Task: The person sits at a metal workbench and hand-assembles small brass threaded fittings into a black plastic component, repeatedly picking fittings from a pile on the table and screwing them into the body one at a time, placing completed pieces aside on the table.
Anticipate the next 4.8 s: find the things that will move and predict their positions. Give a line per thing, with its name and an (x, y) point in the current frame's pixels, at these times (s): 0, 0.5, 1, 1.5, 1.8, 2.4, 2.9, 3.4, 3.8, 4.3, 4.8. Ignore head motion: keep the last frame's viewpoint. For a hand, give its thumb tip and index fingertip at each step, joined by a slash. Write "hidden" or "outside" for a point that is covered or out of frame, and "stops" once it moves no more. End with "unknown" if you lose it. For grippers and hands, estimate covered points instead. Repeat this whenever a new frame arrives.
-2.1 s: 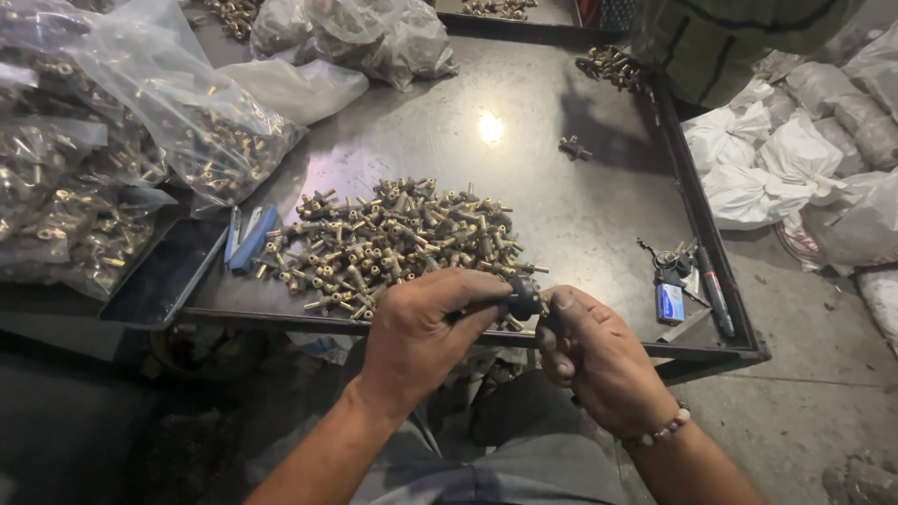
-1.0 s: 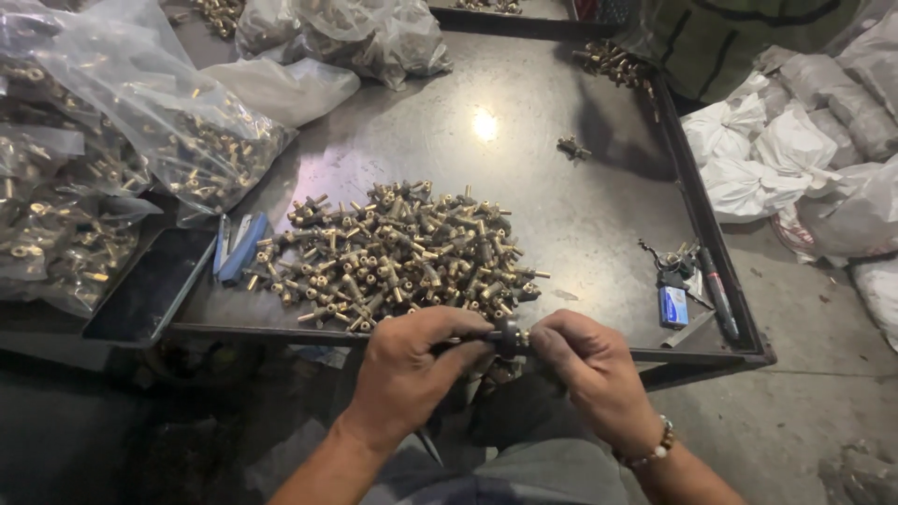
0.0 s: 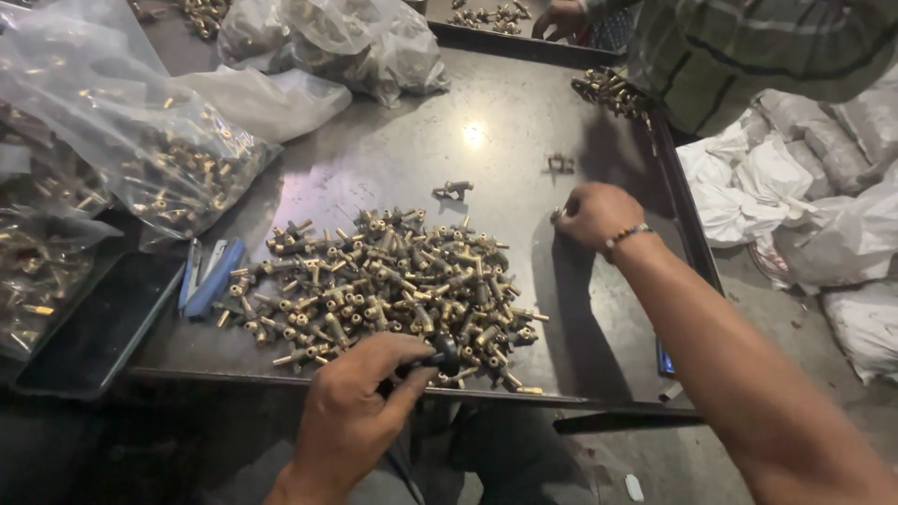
black round-headed plastic tool: (443, 355) (519, 379) (517, 424) (521, 421) (465, 367) (466, 366) (513, 392) (502, 412) (478, 379) (427, 387) (468, 388)
brass fitting: (564, 215) (555, 371) (548, 447) (542, 423) hidden hidden hidden hidden hidden hidden hidden
brass fitting: (560, 164) (560, 164) (560, 164) (560, 164) (557, 191) (550, 255) (533, 381) (521, 406) (517, 352) hidden hidden
brass fitting: hidden hidden hidden hidden hidden hidden (557, 239) (557, 239) (557, 239) (545, 220) (562, 296)
left hand: (431, 371)/(424, 350) (498, 394)/(497, 370) (497, 430)/(502, 406) (495, 435)/(505, 416) (450, 385)/(444, 363) (448, 388)/(443, 364) (494, 401)/(499, 374) (481, 424)/(488, 402) (463, 409)/(466, 386) (409, 400)/(405, 379) (449, 404)/(445, 378)
right hand: (558, 220)/(572, 213) (574, 363)/(561, 347) (555, 440)/(554, 416) (550, 391)/(537, 387) (547, 272)/(550, 233) (549, 268)/(555, 260) (543, 397)/(534, 371) (536, 427)/(533, 399) (540, 353)/(528, 352) (568, 222)/(548, 202) (572, 292)/(568, 281)

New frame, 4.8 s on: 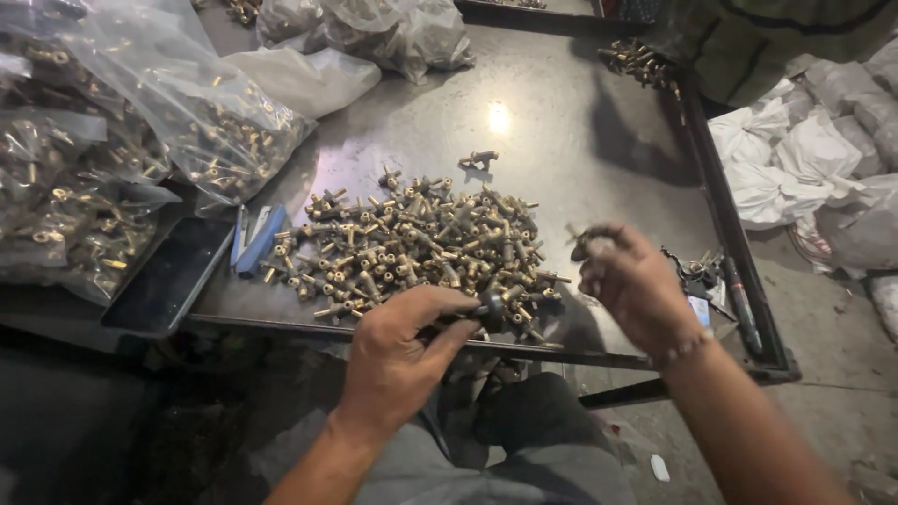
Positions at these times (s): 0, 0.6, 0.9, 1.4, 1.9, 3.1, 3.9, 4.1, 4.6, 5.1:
black round-headed plastic tool: (491, 311) (535, 328) (532, 346) (544, 351) (499, 307) (548, 323) (534, 341) (546, 352) (489, 314) (486, 341)
brass fitting: (582, 244) (553, 340) (550, 348) (560, 353) hidden hidden hidden hidden hidden hidden
brass fitting: hidden hidden hidden hidden (604, 191) (565, 328) (550, 337) (558, 353) hidden hidden
brass fitting: hidden hidden hidden hidden hidden hidden (623, 189) (623, 189) (609, 194) (600, 196)
left hand: (473, 326)/(469, 302) (513, 342)/(518, 316) (511, 348)/(515, 321) (520, 360)/(526, 336) (479, 321)/(479, 300) (526, 330)/(533, 304) (512, 353)/(517, 330) (516, 361)/(528, 336) (473, 327)/(468, 306) (471, 352)/(469, 330)
right hand: (593, 244)/(589, 235) (574, 326)/(555, 328) (557, 348)/(545, 334) (566, 345)/(552, 364) (571, 228)/(570, 201) (575, 342)/(556, 334) (555, 355)/(553, 343) (566, 343)/(556, 363) (557, 208)/(559, 182) (597, 207)/(602, 194)

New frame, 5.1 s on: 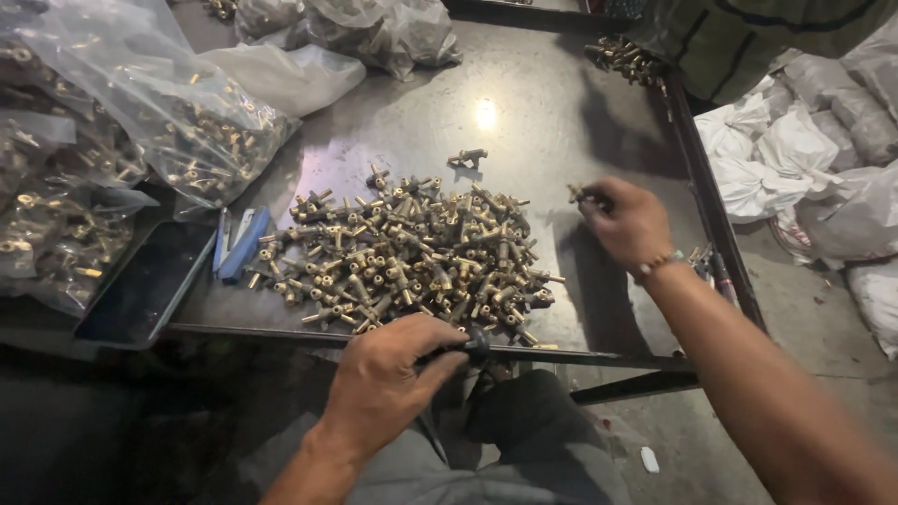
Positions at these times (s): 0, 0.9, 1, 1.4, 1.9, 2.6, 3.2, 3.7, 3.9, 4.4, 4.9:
black round-headed plastic tool: (476, 346) (536, 366) (524, 366) (541, 365) (450, 326) (459, 304) (504, 343) (506, 359) (519, 363) (467, 309) (472, 304)
brass fitting: (586, 196) (558, 376) (552, 382) (564, 374) hidden hidden hidden hidden hidden hidden hidden
brass fitting: hidden hidden hidden (556, 172) (556, 172) (541, 217) (520, 350) (525, 365) (538, 366) hidden hidden
left hand: (460, 358)/(458, 336) (514, 369)/(519, 342) (507, 371)/(514, 344) (517, 376)/(526, 350) (430, 341)/(428, 316) (442, 325)/(440, 300) (479, 346)/(480, 321) (484, 369)/(489, 345) (492, 377)/(500, 351) (449, 322)/(444, 300) (457, 321)/(455, 300)
right hand: (583, 206)/(588, 194) (564, 363)/(540, 352) (558, 374)/(539, 357) (567, 353)/(550, 360) (564, 178)/(574, 151) (542, 226)/(544, 216) (527, 356)/(522, 331) (534, 372)/(525, 350) (543, 360)/(528, 353) (530, 180)/(529, 152) (557, 152)/(555, 136)

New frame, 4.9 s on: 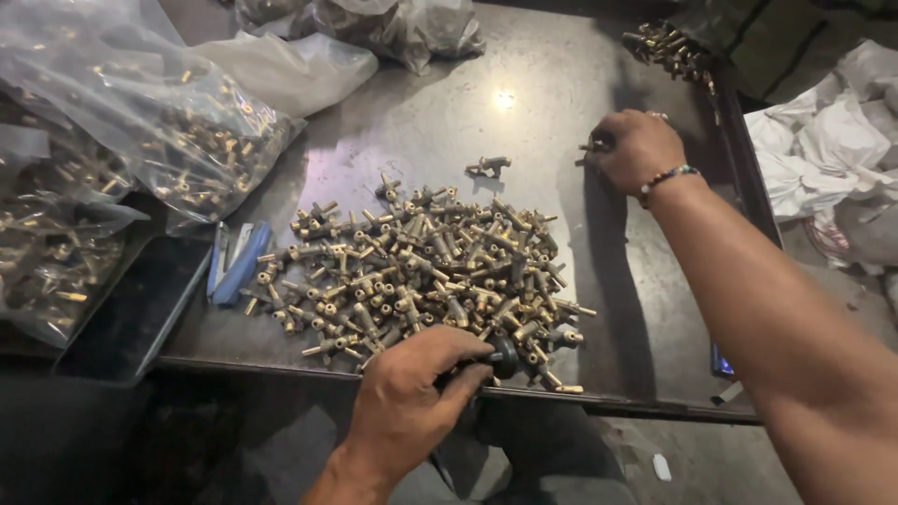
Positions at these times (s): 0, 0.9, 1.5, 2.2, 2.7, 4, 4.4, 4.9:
black round-headed plastic tool: (502, 355) (567, 405) (554, 429) (544, 399) (482, 355) (565, 409) (555, 417) (569, 423)
brass fitting: (593, 147) (581, 394) (574, 436) (570, 381) hidden hidden hidden hidden
brass fitting: hidden hidden (745, 317) (745, 317) (594, 196) outside outside outside
left hand: (485, 374)/(483, 349) (539, 418)/(542, 388) (528, 440)/(532, 413) (519, 425)/(529, 404) (465, 371)/(463, 346) (535, 424)/(543, 395) (530, 425)/(536, 398) (535, 429)/(545, 402)
right hand: (595, 159)/(593, 140) (599, 385)/(573, 381) (579, 436)/(569, 409) (578, 361)/(567, 382) (599, 185)/(593, 156) (597, 381)/(572, 386) (575, 417)/(559, 399) (582, 385)/(569, 405)

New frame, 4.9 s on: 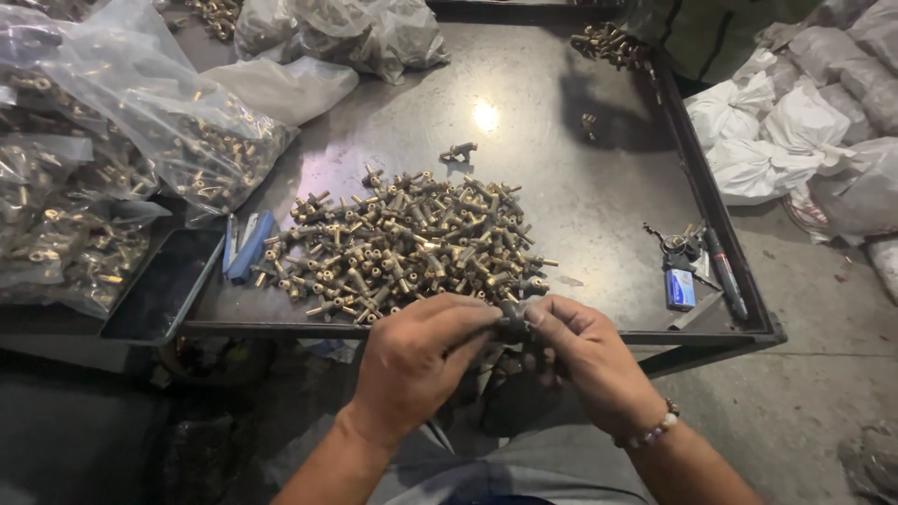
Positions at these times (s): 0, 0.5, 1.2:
black round-headed plastic tool: (511, 323) (475, 267) (479, 270)
left hand: (485, 332)/(490, 308) (457, 280)/(454, 260) (466, 286)/(465, 265)
right hand: (534, 313)/(527, 334) (514, 204)/(511, 180) (576, 146)/(587, 138)

